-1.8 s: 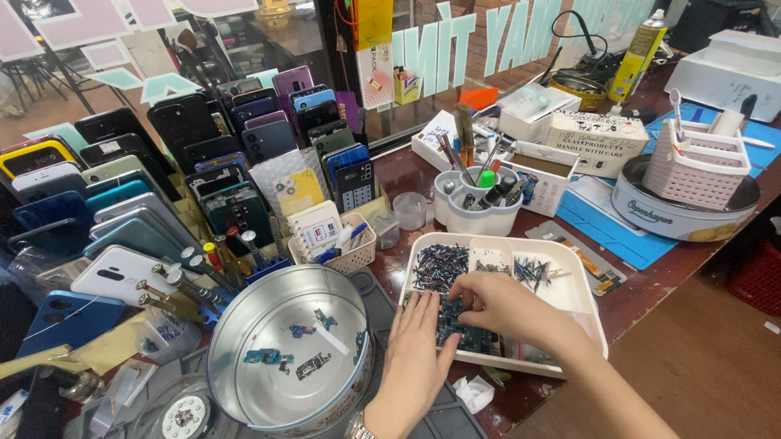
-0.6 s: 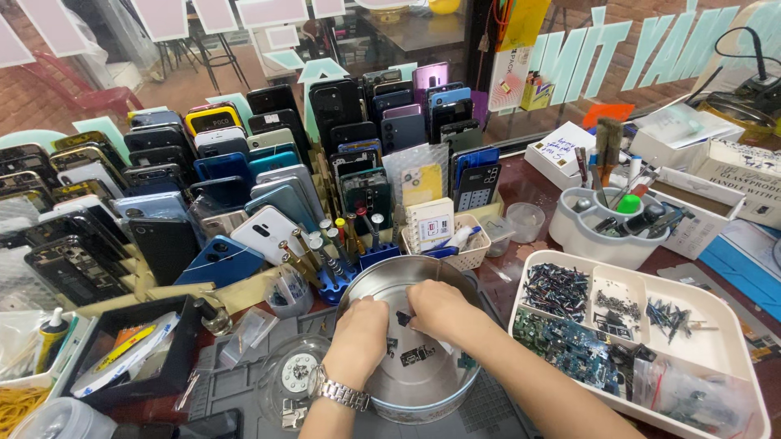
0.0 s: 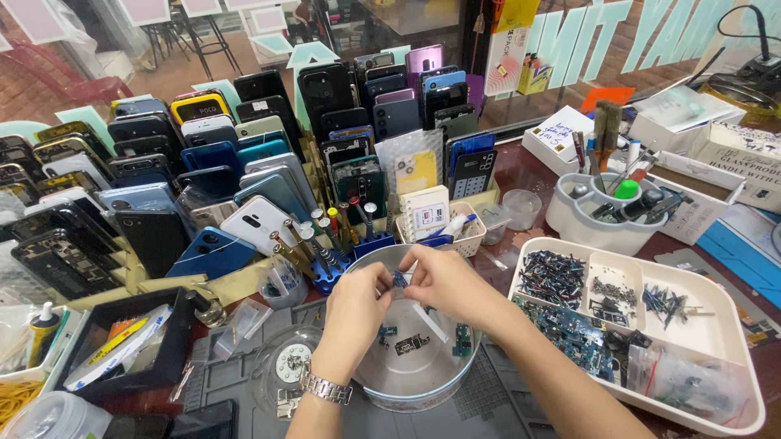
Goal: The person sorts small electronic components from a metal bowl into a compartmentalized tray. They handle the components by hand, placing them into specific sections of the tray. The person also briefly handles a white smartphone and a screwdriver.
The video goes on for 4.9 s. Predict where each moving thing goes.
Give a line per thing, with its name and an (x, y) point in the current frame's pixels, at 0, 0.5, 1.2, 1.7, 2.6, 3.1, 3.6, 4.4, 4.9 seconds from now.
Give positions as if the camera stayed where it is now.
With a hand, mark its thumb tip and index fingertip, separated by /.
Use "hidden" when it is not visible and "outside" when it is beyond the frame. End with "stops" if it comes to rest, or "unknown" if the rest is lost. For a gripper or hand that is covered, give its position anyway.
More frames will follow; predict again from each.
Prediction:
long teal circuit board: (400, 279) (403, 274) (586, 291) (616, 337) hidden hidden hidden hidden hidden
small teal circuit board: (386, 333) (386, 333) (386, 333) (386, 333) (386, 333) hidden hidden (394, 275) (432, 280)
narrow teal circuit board: (425, 301) (425, 301) (425, 301) (425, 301) (425, 301) (425, 301) (417, 293) (400, 277) (437, 285)
left hand: (390, 294)/(388, 285) (393, 271)/(394, 260) (570, 293)/(555, 260) (592, 351)/(597, 337) (536, 283)/(537, 275) (393, 307)/(393, 296) (372, 319)/(378, 316) (387, 280)/(381, 263) (435, 291)/(425, 264)
right hand: (409, 293)/(412, 274) (412, 287)/(415, 281) (582, 301)/(568, 283) (625, 349)/(620, 336) (548, 275)/(550, 270) (425, 296)/(422, 285) (423, 299)/(421, 293) (400, 273)/(408, 267) (438, 277)/(431, 265)

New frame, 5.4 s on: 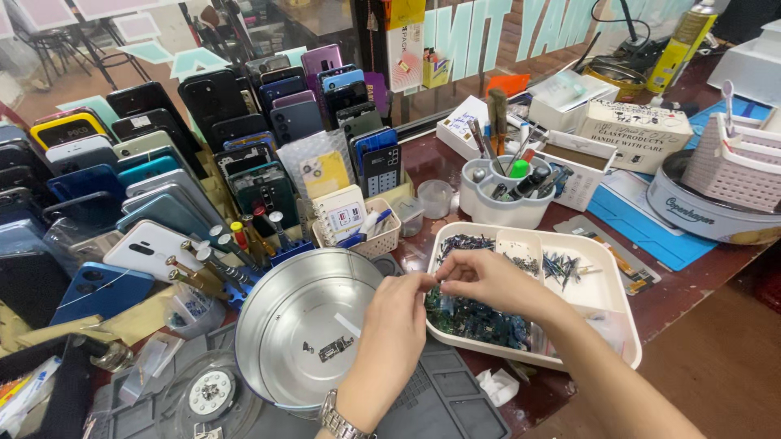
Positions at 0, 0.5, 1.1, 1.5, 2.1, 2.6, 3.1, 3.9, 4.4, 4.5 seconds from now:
black phone bracket: (336, 349) (336, 349) (336, 349) (333, 352) (331, 276) (341, 268) (349, 267) (394, 257) (477, 275) (480, 283)
green circuit board: (390, 336) (390, 336) (390, 336) (390, 336) (390, 336) (390, 336) (388, 334) (392, 266) (471, 280) (475, 288)
left hand: (422, 296)/(430, 282) (415, 320)/(428, 309) (322, 316)/(320, 314) (305, 344)/(309, 342) (348, 342)/(346, 327) (390, 352)/(383, 318) (381, 349)/(380, 323) (392, 274)/(385, 251) (460, 283)/(464, 266) (465, 293)/(471, 275)
right hand: (443, 288)/(442, 283) (440, 310)/(442, 296) (335, 307)/(334, 297) (348, 357)/(340, 341) (333, 288)/(323, 271) (336, 286)/(335, 264) (343, 283)/(342, 262) (396, 255)/(399, 256) (484, 283)/(486, 274) (482, 292)/(485, 282)

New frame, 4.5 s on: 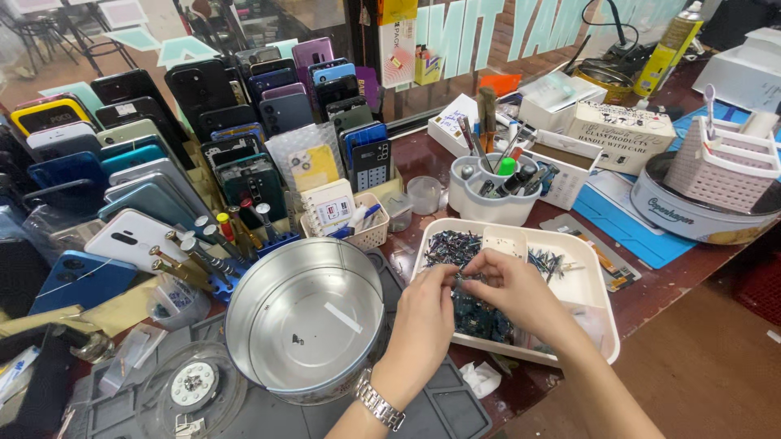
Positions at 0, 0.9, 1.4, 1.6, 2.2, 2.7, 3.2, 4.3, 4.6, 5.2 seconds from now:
round metal cookie tin: (305, 321) (305, 321) (305, 321) (314, 327) (329, 319) (330, 318) (313, 318) (302, 297) stops
white compartment tray: (514, 293) (514, 293) (514, 293) (514, 293) (514, 293) (514, 293) (514, 293) (514, 293) (515, 286) (546, 280)
green circuit board: (455, 283) (458, 302) hidden hidden hidden hidden hidden hidden hidden hidden
tiny black component: (298, 339) (298, 339) (298, 339) (298, 339) (298, 339) (321, 387) hidden (507, 265) hidden hidden
left hand: (445, 287)/(452, 270) (461, 320)/(454, 287) (281, 266)/(270, 252) (251, 283)/(249, 275) (250, 266)/(256, 250) (247, 266)/(253, 251) (243, 268)/(243, 258) (461, 290)/(441, 261) (449, 264)/(429, 250) (479, 269)/(451, 250)
right hand: (462, 287)/(466, 278) (473, 305)/(474, 292) (343, 283)/(345, 271) (336, 300)/(332, 291) (326, 321)/(322, 306) (332, 379)/(319, 374) (321, 369)/(319, 362) (515, 273)/(517, 267) (584, 283)/(598, 277) (624, 264)/(622, 253)

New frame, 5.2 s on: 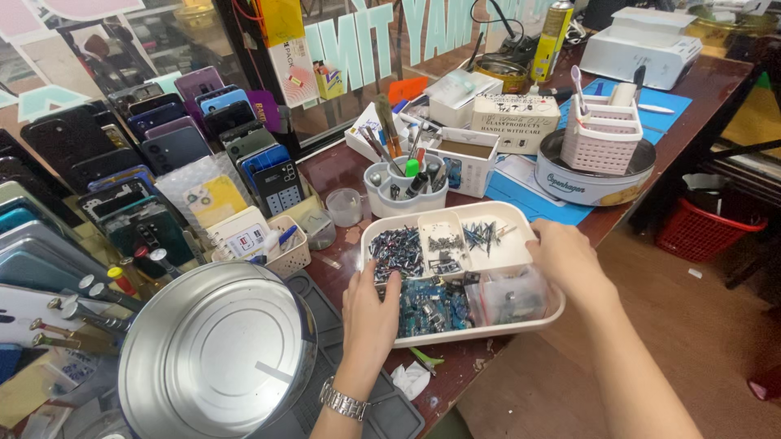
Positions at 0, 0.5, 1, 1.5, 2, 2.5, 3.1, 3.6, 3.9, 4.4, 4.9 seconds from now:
round metal cookie tin: (217, 351) (217, 351) (217, 351) (217, 351) (217, 351) (217, 351) (217, 351) (217, 351) (217, 351) (239, 347) (310, 298)
white compartment tray: (460, 273) (445, 286) stops
left hand: (395, 276)/(370, 260) (381, 294)/(361, 277) (420, 252)/(418, 246) (435, 246)/(442, 243) (431, 236)/(435, 231) (429, 234)/(431, 231) (446, 236)/(452, 229) (431, 238)/(431, 227) (372, 246)/(364, 227) (150, 329)/(122, 312) (181, 272)/(203, 248)
right hand: (532, 243)/(531, 232) (510, 255)/(506, 239) (489, 236)/(488, 228) (464, 240)/(473, 234) (452, 248)/(459, 234) (459, 248)/(457, 234) (464, 236)/(462, 232) (452, 239)/(452, 232) (374, 250)/(371, 241) (270, 301)/(276, 278) (365, 244)/(380, 252)

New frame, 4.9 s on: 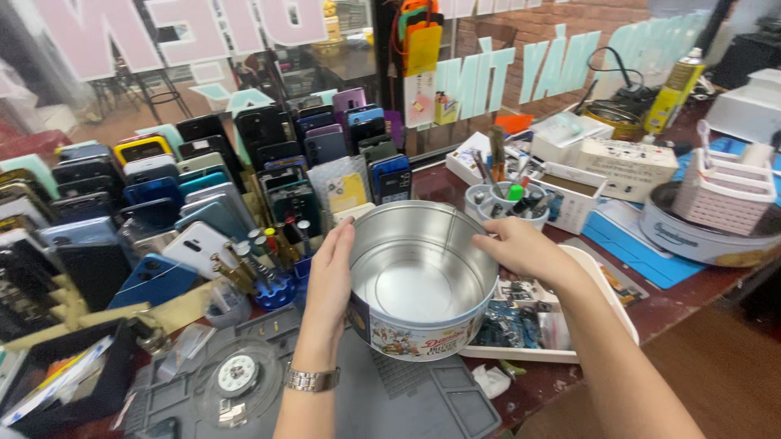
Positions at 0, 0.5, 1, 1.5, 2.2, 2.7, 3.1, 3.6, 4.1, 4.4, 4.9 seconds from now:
round metal cookie tin: (417, 278) (626, 259) (676, 272) (651, 269) (658, 261) stops
white compartment tray: (543, 305) (543, 305) (543, 305) (543, 305) (543, 305) (521, 302) (512, 301) (458, 297) (465, 318) (455, 317) (462, 301)
left hand: (346, 227)/(354, 217) (557, 207)/(555, 199) (615, 229)/(609, 217) (592, 234)/(584, 222) (532, 224)/(535, 223) (440, 270)/(432, 273) (431, 272)/(428, 277) (367, 282)/(359, 287) (385, 307)/(369, 303) (376, 294)/(363, 300) (354, 283)/(350, 284)
right hand: (476, 241)/(485, 252) (706, 242)/(710, 255) (755, 273)/(751, 292) (723, 266)/(717, 281) (552, 242)/(555, 234) (579, 251)/(580, 248) (579, 266)/(581, 255) (525, 249)/(523, 247) (519, 263)/(510, 258) (488, 256)/(493, 255) (391, 277)/(391, 266)

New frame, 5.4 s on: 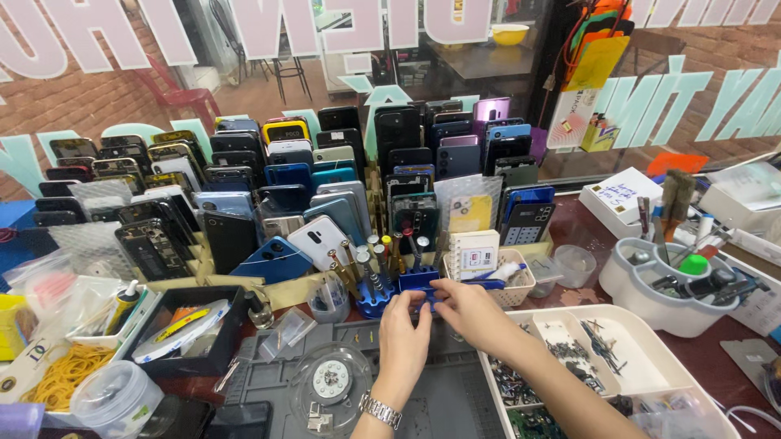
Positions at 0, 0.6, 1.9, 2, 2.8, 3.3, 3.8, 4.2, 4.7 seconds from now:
white smartphone: (320, 241) (320, 241) (319, 219) (318, 204) (435, 278) (440, 339) (446, 338) (449, 329) (447, 328)
left hand: (426, 303)/(420, 296) (368, 279)/(361, 263) (306, 201)/(299, 191) (300, 187)/(291, 179) (418, 293)/(389, 267) (441, 331)/(433, 311) (434, 331)/(433, 314) (411, 319)/(429, 313) (420, 326)/(419, 302)
right hand: (438, 306)/(435, 283) (376, 282)/(392, 262) (366, 238)/(379, 246) (370, 233)/(379, 233) (457, 316)/(466, 288) (449, 355)/(442, 323) (460, 351)/(447, 328) (476, 335)/(454, 316) (475, 335)/(458, 318)

